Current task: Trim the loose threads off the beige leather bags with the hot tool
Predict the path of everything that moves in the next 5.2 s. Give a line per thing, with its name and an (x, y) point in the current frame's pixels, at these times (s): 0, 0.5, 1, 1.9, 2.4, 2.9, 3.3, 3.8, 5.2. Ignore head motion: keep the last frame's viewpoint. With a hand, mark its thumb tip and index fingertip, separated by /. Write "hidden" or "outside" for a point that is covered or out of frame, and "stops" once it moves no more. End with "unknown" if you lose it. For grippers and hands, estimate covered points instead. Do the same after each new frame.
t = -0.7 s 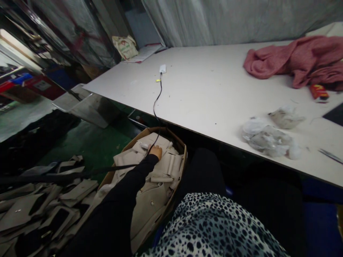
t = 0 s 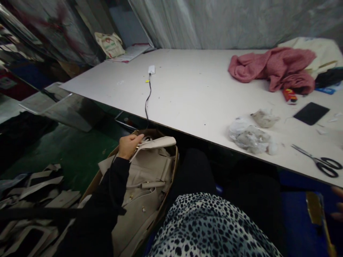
beige leather bag: (154, 146) (144, 182) (183, 190) (207, 218) (197, 207) (221, 189) (229, 182) (233, 172) (239, 161)
white-wrapped hot tool: hidden (277, 211) (252, 195) (267, 207) (249, 186) (300, 174) (290, 155) (278, 152) (274, 152)
small white bottle: (273, 148) (273, 148) (273, 148) (273, 148) (273, 148) (273, 148) (273, 148) (271, 145) (262, 142)
left hand: (142, 136)/(141, 144) (89, 138)/(114, 155) (148, 139)/(156, 159) (178, 173)/(190, 159) (236, 181)/(243, 174) (241, 162)/(237, 163) (242, 157)/(236, 162) (240, 152)/(231, 158) (240, 145)/(229, 152)

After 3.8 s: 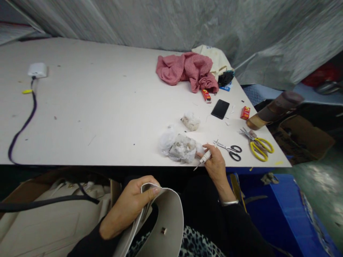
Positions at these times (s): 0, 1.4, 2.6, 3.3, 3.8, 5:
beige leather bag: (155, 227) (168, 194) (168, 192) (166, 196) (162, 207) (160, 227)
white-wrapped hot tool: (205, 157) (199, 165) (197, 162) (204, 160) (204, 154) (214, 158)
small white bottle: (200, 151) (190, 155) (188, 153) (194, 150) (197, 148) hidden
left hand: (163, 187)/(158, 195) (169, 169)/(161, 181) (169, 169)/(162, 180) (167, 171)/(160, 181) (168, 178)/(162, 184) (169, 189)/(164, 193)
right hand: (199, 152)/(203, 146) (192, 158)/(192, 153) (195, 155)/(191, 152) (200, 152)/(197, 147) (202, 147)/(199, 145) (200, 153)/(197, 152)

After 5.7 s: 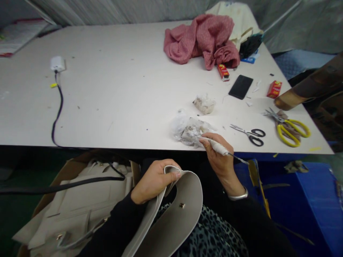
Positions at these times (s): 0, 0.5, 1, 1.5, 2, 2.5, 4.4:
beige leather bag: (169, 214) (170, 218) (173, 218) (173, 212) (166, 206) (164, 208) (121, 196)
white-wrapped hot tool: (217, 146) (217, 164) (212, 159) (226, 154) (220, 145) (218, 148) (207, 214)
left hand: (182, 174)/(180, 175) (183, 177)/(183, 177) (189, 180)/(185, 182) (186, 174)/(181, 176) (173, 162)/(169, 165) (174, 164)/(169, 165) (76, 177)/(72, 173)
right hand: (201, 140)/(202, 138) (198, 163)/(195, 167) (195, 160)/(196, 170) (211, 147)/(205, 152) (206, 138)/(204, 137) (202, 144)/(197, 148) (184, 203)/(186, 192)

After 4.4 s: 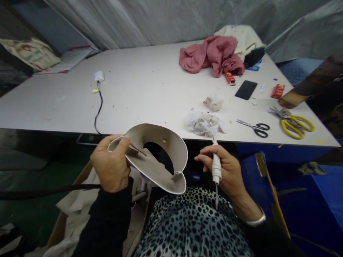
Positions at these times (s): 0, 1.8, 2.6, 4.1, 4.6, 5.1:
beige leather bag: (153, 157) (149, 187) (162, 188) (179, 184) (180, 188) (183, 191)
white-wrapped hot tool: (216, 166) (202, 169) (205, 154) (225, 134) (220, 141) (214, 140)
right hand: (199, 158)/(200, 154) (183, 169)/(195, 165) (196, 145)/(196, 141) (211, 132)/(209, 136) (205, 141)/(205, 147) (202, 143)/(206, 151)

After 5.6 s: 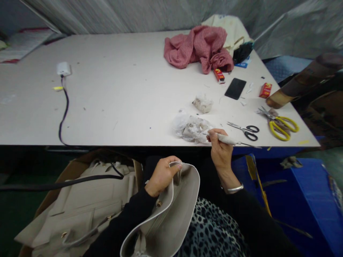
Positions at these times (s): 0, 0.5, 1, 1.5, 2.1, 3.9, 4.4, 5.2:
beige leather bag: (166, 211) (162, 213) (162, 218) (163, 226) (158, 236) (56, 226) stops
beige leather bag: hidden hidden hidden hidden hidden (107, 187) (99, 198) outside
white-wrapped hot tool: (224, 138) (211, 134) (212, 153) (207, 156) (223, 180) hidden hidden (190, 198)
left hand: (184, 166)/(182, 167) (182, 166)/(180, 167) (184, 170)/(182, 170) (185, 171)/(182, 171) (182, 172)/(180, 171) (121, 181)/(117, 179) (104, 182)/(100, 195) unknown
right hand: (212, 132)/(209, 135) (199, 130)/(199, 131) (195, 155)/(194, 159) (191, 158)/(191, 163) (202, 171)/(195, 169) unknown

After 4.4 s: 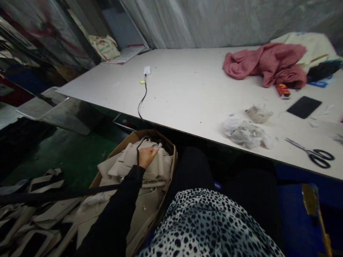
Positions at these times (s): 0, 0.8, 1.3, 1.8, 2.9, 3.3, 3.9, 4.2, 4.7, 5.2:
beige leather bag: (153, 158) (201, 202) (221, 208) (222, 210) (192, 202) (193, 194) (206, 172) (191, 167) (223, 183) (218, 179)
white-wrapped hot tool: hidden (245, 176) (242, 179) (246, 182) (248, 188) (244, 178) (249, 175) (294, 173) (283, 149) (274, 142)
left hand: (158, 149)/(154, 157) (181, 210)/(173, 191) (218, 243)/(200, 209) (206, 235)/(194, 214) (218, 150)/(229, 146) (219, 173)/(237, 167) (216, 155)/(213, 155) (200, 128)/(199, 129) (238, 159)/(235, 161) (233, 155)/(231, 157)

